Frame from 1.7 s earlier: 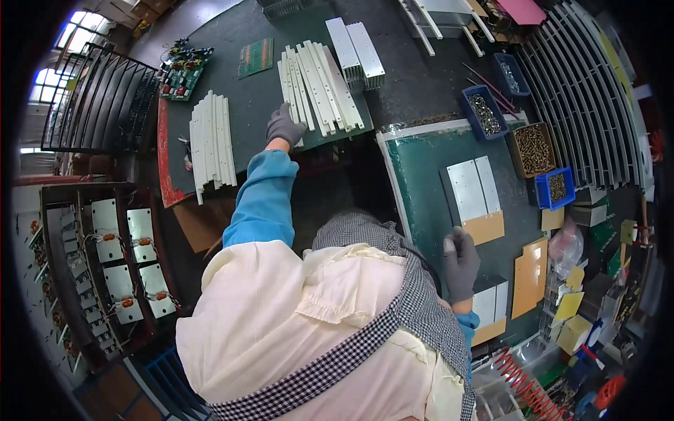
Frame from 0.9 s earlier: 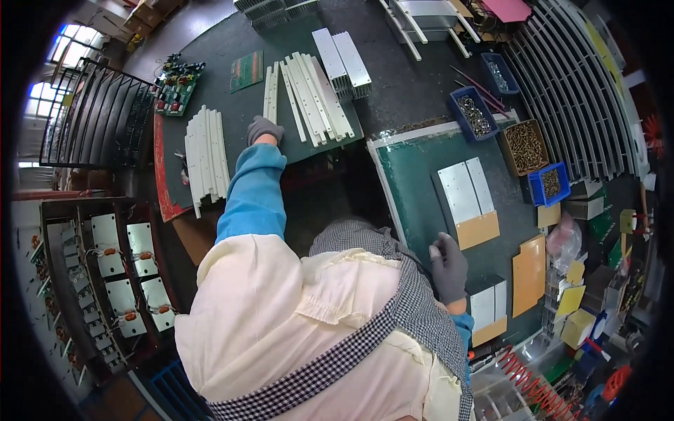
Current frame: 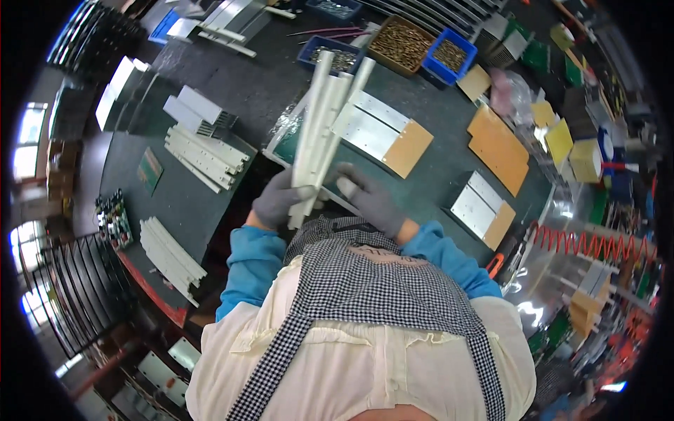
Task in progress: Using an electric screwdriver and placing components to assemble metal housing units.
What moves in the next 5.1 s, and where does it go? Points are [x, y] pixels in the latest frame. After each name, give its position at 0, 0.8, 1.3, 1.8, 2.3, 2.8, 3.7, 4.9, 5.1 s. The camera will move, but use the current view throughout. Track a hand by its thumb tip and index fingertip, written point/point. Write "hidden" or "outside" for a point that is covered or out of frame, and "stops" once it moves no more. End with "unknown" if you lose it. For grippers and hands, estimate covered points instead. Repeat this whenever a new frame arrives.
white perforated strip: [339, 132] [355, 105] [352, 119] stops
white perforated strip: [324, 137] [459, 175] [421, 162] [397, 156] [420, 157] stops
white perforated strip: [314, 139] [348, 93] [322, 103] [321, 130] [396, 154] [523, 235] [472, 201] stops
white perforated strip: [307, 132] [342, 85] [316, 87] [317, 106] [407, 130] [421, 102] [465, 218] [492, 234] [492, 234]
left hand: [307, 192]/[316, 169] [336, 130]/[327, 126] [320, 131]/[322, 125] [321, 151]/[328, 138] [397, 177]/[401, 166] [425, 151]/[418, 138] [445, 216]/[439, 211] [392, 79]/[387, 66] [405, 62]/[405, 37]
right hand: [339, 185]/[335, 171] [403, 175]/[398, 167] [443, 138]/[442, 123] [373, 174]/[369, 180] [416, 188]/[411, 184] [524, 247]/[531, 237] [483, 239]/[491, 222] [471, 258]/[462, 254] [483, 282]/[475, 277]

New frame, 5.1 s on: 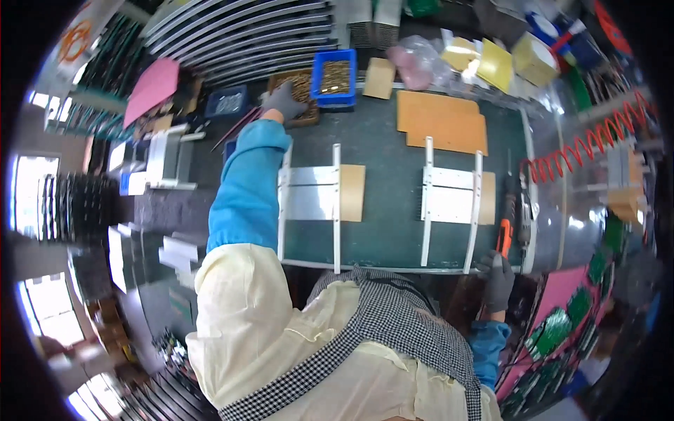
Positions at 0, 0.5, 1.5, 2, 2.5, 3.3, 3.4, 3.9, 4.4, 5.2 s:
white perforated strip: [475, 213] [475, 213] [475, 213] [475, 213] [475, 213] [464, 206] [463, 206] [462, 204] [464, 203] [474, 207]
orange and black electric screwdriver: [507, 224] [507, 224] [583, 235] [593, 251] [582, 238] [564, 175] [563, 174] [560, 171] [552, 152] [561, 166]
handful of brass screws: hidden hidden [447, 210] [475, 231] [467, 226] hidden hidden hidden hidden hidden
left hand: [303, 109]/[289, 86] [255, 93]/[253, 89] [448, 195]/[459, 193] [476, 230]/[481, 225] [469, 228]/[472, 220] [465, 227]/[457, 231] [471, 230]/[461, 236] [472, 227]/[469, 230] [470, 224]/[472, 229] [480, 227]/[482, 229]
right hand: [496, 253]/[488, 252] [524, 250]/[526, 243] [553, 214]/[563, 203] [587, 241]/[581, 224] [575, 226]/[587, 202] [542, 158]/[550, 151] [541, 158]/[550, 149] [534, 157]/[542, 151] [516, 146]/[524, 143] [537, 156]/[556, 136]

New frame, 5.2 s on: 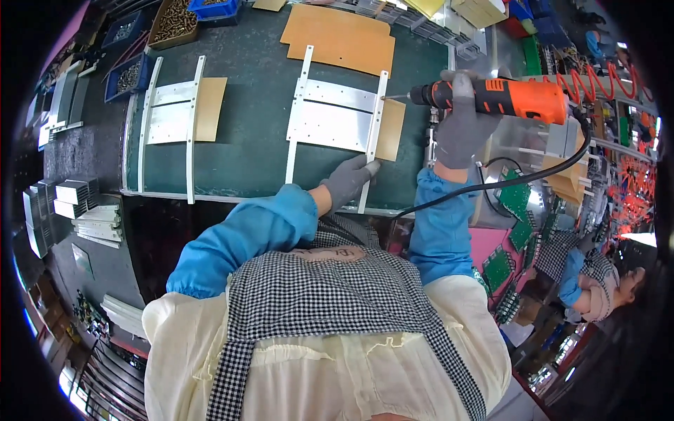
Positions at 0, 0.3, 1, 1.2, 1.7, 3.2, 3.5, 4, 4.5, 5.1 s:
orange and black electric screwdriver: [493, 98] [497, 97] [485, 104] [487, 76] [513, 132] [494, 170] [470, 151] [500, 173] [470, 135] [418, 41]
handful of brass screws: hidden hidden hidden hidden [346, 167] hidden [336, 181] [342, 165] [314, 144] hidden
left hand: [376, 164]/[380, 168] [382, 163]/[385, 167] [379, 163]/[380, 171] [378, 164]/[381, 170] [343, 154]/[355, 147] [368, 172]/[367, 175] [346, 165]/[349, 160] [337, 151]/[352, 149] [307, 139]/[315, 129] [302, 149]/[306, 154]
right hand: [457, 79]/[491, 68] [463, 78]/[490, 68] [443, 83]/[453, 74] [445, 63]/[458, 61] [509, 121]/[497, 102] [456, 151]/[465, 142] [408, 150]/[428, 128] [485, 166]/[484, 140] [464, 117]/[457, 101] [370, 26]/[413, 6]

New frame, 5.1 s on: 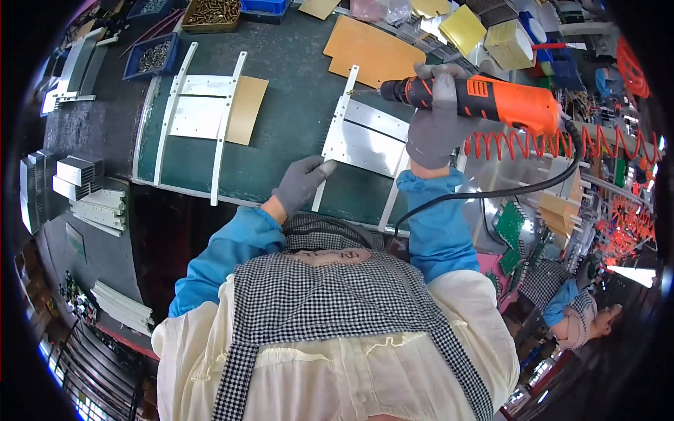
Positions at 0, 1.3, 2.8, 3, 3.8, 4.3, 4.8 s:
orange and black electric screwdriver: [474, 99] [443, 59] [432, 104] [433, 104] [455, 94] [483, 108] [445, 118]
handful of brass screws: hidden hidden [304, 160] [305, 162] hidden hidden [295, 170]
left hand: [332, 165]/[332, 169] [328, 170]/[332, 167] [312, 162]/[315, 154] [318, 167]/[317, 153] [326, 168]/[324, 160] [302, 163]/[306, 154] [292, 154]/[307, 150]
right hand: [439, 76]/[475, 62] [374, 64]/[394, 52] [405, 103]/[421, 57] [410, 100]/[405, 72] [395, 86]/[426, 58] [434, 91]/[467, 50] [413, 114]/[440, 61]

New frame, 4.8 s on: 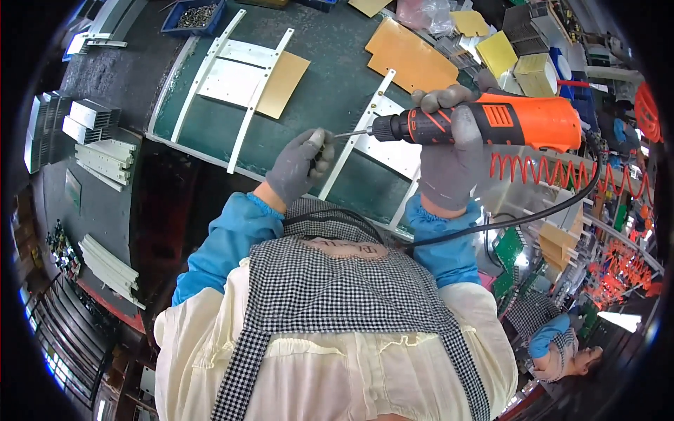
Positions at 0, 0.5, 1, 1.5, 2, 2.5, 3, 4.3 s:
orange and black electric screwdriver: [482, 123] [474, 117] [470, 108] [479, 135] [459, 148] [475, 135] [478, 130] [541, 181]
handful of brass screws: [319, 154] [329, 148] [336, 155] hidden hidden hidden hidden hidden
left hand: [320, 137]/[333, 136] [335, 153]/[343, 140] [338, 157]/[338, 140] [342, 165]/[337, 163] [330, 154]/[328, 146] [341, 167]/[346, 156] [348, 173]/[348, 154] outside
right hand: [457, 113]/[485, 73] [452, 107]/[465, 75] [446, 102]/[462, 75] [433, 124]/[468, 88] [383, 150]/[422, 87] [447, 131]/[472, 90] [460, 119]/[471, 95] [537, 183]/[547, 146]

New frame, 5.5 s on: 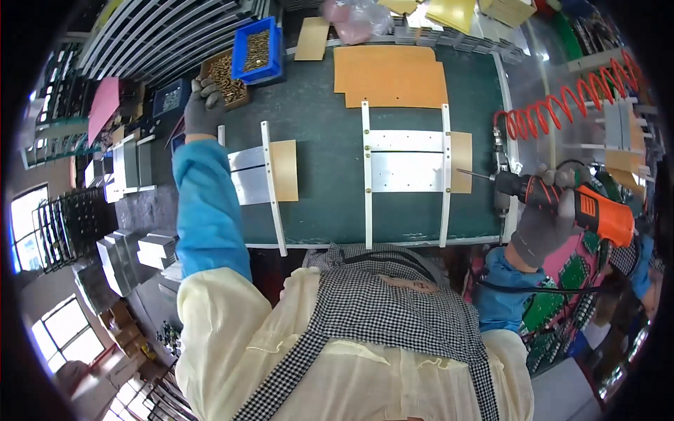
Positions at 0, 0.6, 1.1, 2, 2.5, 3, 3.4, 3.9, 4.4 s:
orange and black electric screwdriver: [569, 205] [556, 178] [549, 172] [554, 157] [544, 141] [549, 170] [547, 169] [543, 168] [569, 186]
handful of brass screws: hidden [376, 193] [395, 188] [389, 203] [400, 204] [406, 198] [401, 196] [401, 197] [398, 205]
left hand: [193, 82]/[199, 81] [369, 172]/[383, 168] [396, 187]/[404, 179] [386, 185]/[399, 179] [401, 182]/[411, 182] [403, 177]/[416, 188] [396, 170]/[409, 182] [395, 173]/[411, 182] [397, 182]/[411, 183]
right hand: [565, 192]/[567, 171] [555, 174]/[544, 145] [538, 164]/[540, 129] [513, 143]/[524, 131] [495, 140]/[516, 108] [531, 167]/[541, 120] [534, 161]/[542, 122] [536, 161]/[539, 124] [543, 167]/[548, 153]

